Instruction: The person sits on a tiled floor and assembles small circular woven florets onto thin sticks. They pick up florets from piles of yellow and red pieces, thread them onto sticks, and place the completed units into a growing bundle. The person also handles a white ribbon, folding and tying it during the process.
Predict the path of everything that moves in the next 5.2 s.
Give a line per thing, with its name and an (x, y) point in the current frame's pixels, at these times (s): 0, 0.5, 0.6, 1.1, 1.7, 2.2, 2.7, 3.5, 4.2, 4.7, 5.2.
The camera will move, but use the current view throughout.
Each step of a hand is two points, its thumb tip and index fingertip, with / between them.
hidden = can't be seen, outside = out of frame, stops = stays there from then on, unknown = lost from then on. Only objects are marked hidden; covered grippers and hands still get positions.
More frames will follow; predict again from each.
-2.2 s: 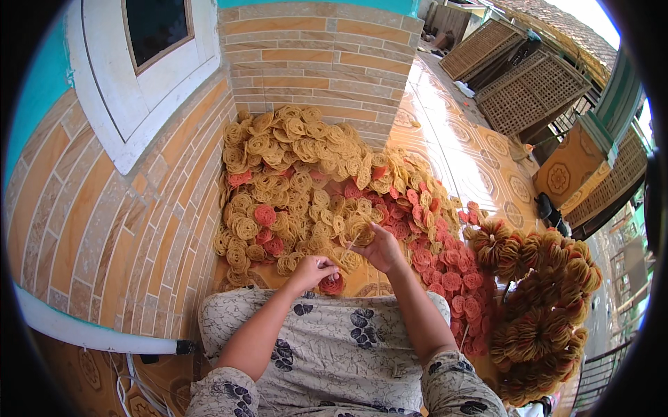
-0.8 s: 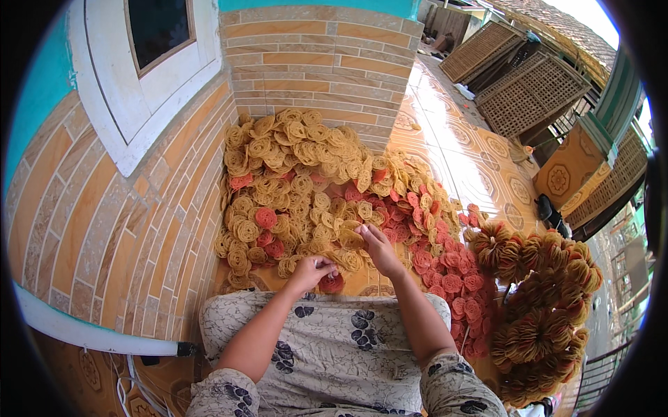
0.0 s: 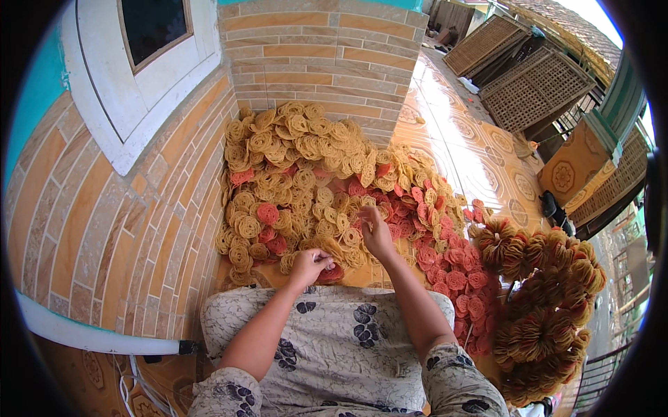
thin wooden threading stick: hidden (342, 237) (342, 237) (330, 229) (340, 234) (349, 238) (352, 238) (353, 235) (354, 233) stops
yellow woven floret: (366, 210) (351, 230) (349, 228) hidden hidden hidden hidden hidden hidden hidden hidden
red woven floret: hidden hidden hidden hidden hidden hidden hidden (402, 216) (356, 227) (349, 239) (350, 239)
red woven floret: hidden hidden hidden hidden hidden hidden hidden hidden hidden (400, 218) (376, 221)
right hand: (357, 228)/(357, 216) (357, 227)/(361, 226) (356, 224)/(361, 224) (343, 214)/(345, 210) (362, 227)/(359, 222) (367, 225)/(369, 217) (375, 232)/(380, 223) (396, 215)/(401, 215) (365, 228)/(367, 222) (396, 221)/(398, 217) (384, 215)/(375, 216)

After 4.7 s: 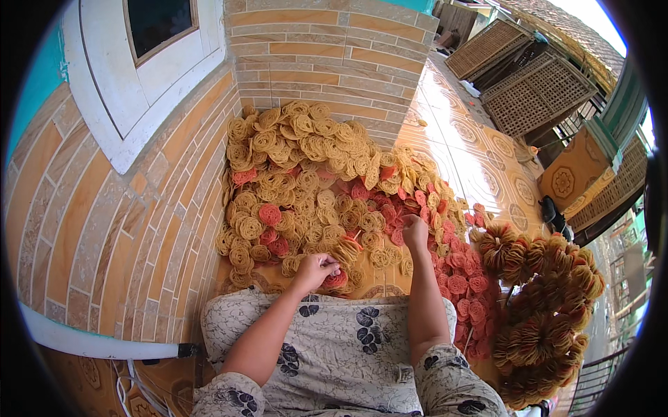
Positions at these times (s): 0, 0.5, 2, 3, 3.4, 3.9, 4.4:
string of yellow and red florets on white ribbon: (340, 273) (342, 273) (348, 278) (340, 264) (352, 267) (370, 282) (367, 281)
thin wooden threading stick: (357, 237) (361, 234) (433, 237) hidden hidden hidden hidden
red woven floret: (403, 221) (380, 224) hidden hidden hidden hidden hidden
left hand: (338, 266)/(336, 267) (341, 266)/(339, 267) (278, 234)/(289, 251) (258, 246)/(266, 244) (275, 249)/(281, 250) (294, 265)/(300, 265) (340, 247)/(338, 243)
right hand: (399, 224)/(400, 220) (387, 219)/(378, 219) (428, 235)/(433, 230) (412, 226)/(414, 222) (421, 227)/(420, 221) (442, 228)/(437, 219) (403, 233)/(401, 229)

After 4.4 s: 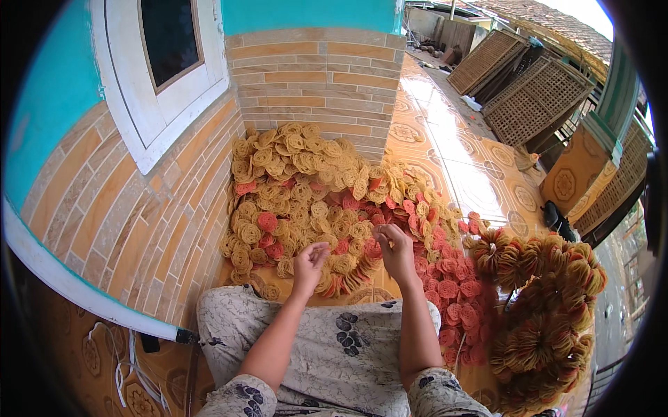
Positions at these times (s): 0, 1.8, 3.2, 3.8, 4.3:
string of yellow and red florets on white ribbon: (350, 279) (363, 280) (365, 279) (358, 281) (358, 283)
thin wooden threading stick: hidden (391, 226) (386, 229) (352, 231) hidden
left hand: (327, 249)/(327, 247) (373, 264)/(373, 261) (368, 267)/(366, 268) (356, 259)/(356, 260) (357, 256)/(356, 257)
right hand: (380, 233)/(378, 229) (387, 247)/(388, 246) (378, 243)/(383, 246) (370, 258)/(372, 242) (368, 251)/(370, 245)

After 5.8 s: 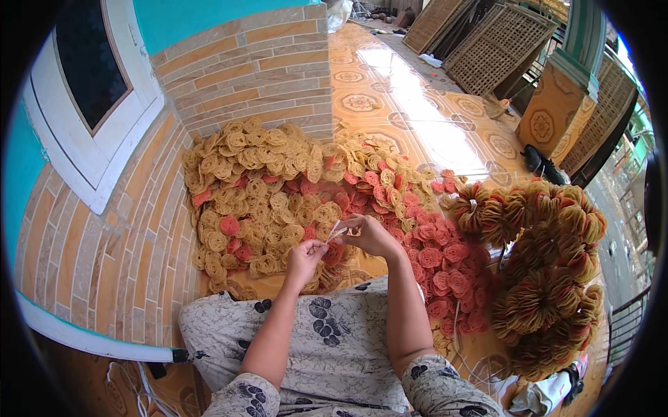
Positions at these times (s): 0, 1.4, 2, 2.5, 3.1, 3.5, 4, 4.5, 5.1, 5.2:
string of yellow and red florets on white ribbon: (328, 269) (317, 247) (320, 255) (323, 258) (320, 260) (321, 258) (319, 259) (297, 277) stops
thin wooden threading stick: (334, 228) (348, 228) stops
left hand: (327, 247)/(325, 248) (226, 222)/(231, 233) (231, 252)/(232, 249) (233, 253)/(237, 254) (257, 269)/(259, 271) (265, 275)/(261, 268) (262, 261)/(267, 263) (282, 254)/(287, 258) (294, 257)/(292, 255) (293, 260)/(292, 256)
right hand: (340, 241)/(336, 228) (383, 220)/(381, 226) (386, 222)/(385, 228) (388, 229)/(388, 235) (386, 232)/(384, 231) (384, 234)/(381, 230) (375, 221)/(371, 224) (298, 257)/(299, 258) (302, 259)/(300, 253) (301, 258)/(300, 253)

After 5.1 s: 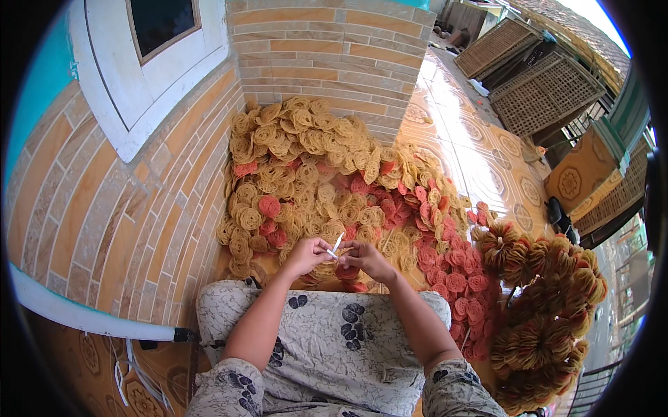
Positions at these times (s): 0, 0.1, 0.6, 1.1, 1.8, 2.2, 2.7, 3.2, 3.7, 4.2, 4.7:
string of yellow and red florets on white ribbon: (336, 277) (335, 277) (339, 277) (341, 277) (348, 274) (345, 264) (338, 260) (342, 265) (341, 270) (346, 277) (345, 277)
left hand: (332, 254)/(330, 252) (330, 257)/(329, 252) (337, 254)/(334, 259) (346, 245)/(337, 242) (341, 259)/(332, 265) (326, 262)/(326, 274) (333, 260)/(338, 272) (349, 267)/(349, 266) (333, 258)/(331, 253) (337, 263)/(329, 260) (335, 262)/(327, 259)
right hand: (342, 258)/(339, 251) (342, 258)/(339, 251) (338, 259)/(339, 261) (345, 253)/(345, 260) (360, 242)/(359, 249) (362, 250)/(362, 252) (359, 247)/(361, 249) (354, 237)/(355, 242) (341, 255)/(342, 252) stops

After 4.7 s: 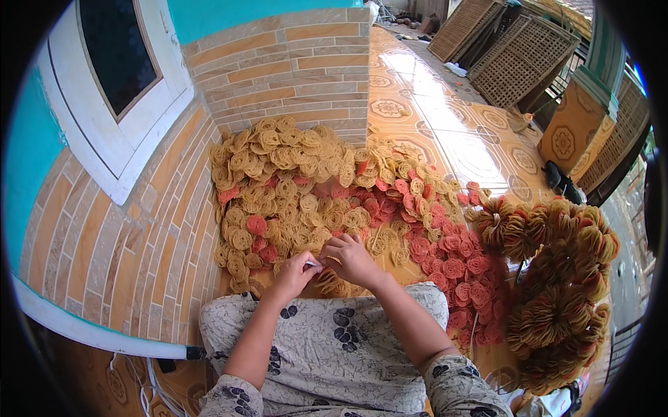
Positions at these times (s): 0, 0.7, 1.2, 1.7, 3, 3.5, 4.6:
string of yellow and red florets on white ribbon: (332, 279) (327, 280) (327, 279) (324, 279) (322, 280) stops
left hand: (321, 267)/(313, 265) (310, 266)/(307, 265) (311, 263)/(306, 264) (312, 270)/(308, 270) (318, 269)/(309, 264) (316, 268)/(310, 264) (307, 267)/(304, 267)
right hand: (327, 262)/(325, 258) (323, 270)/(321, 267) (318, 260)/(318, 261) (321, 254)/(325, 251) (318, 263)/(326, 260) (315, 259)/(319, 255) (315, 270)/(316, 264)

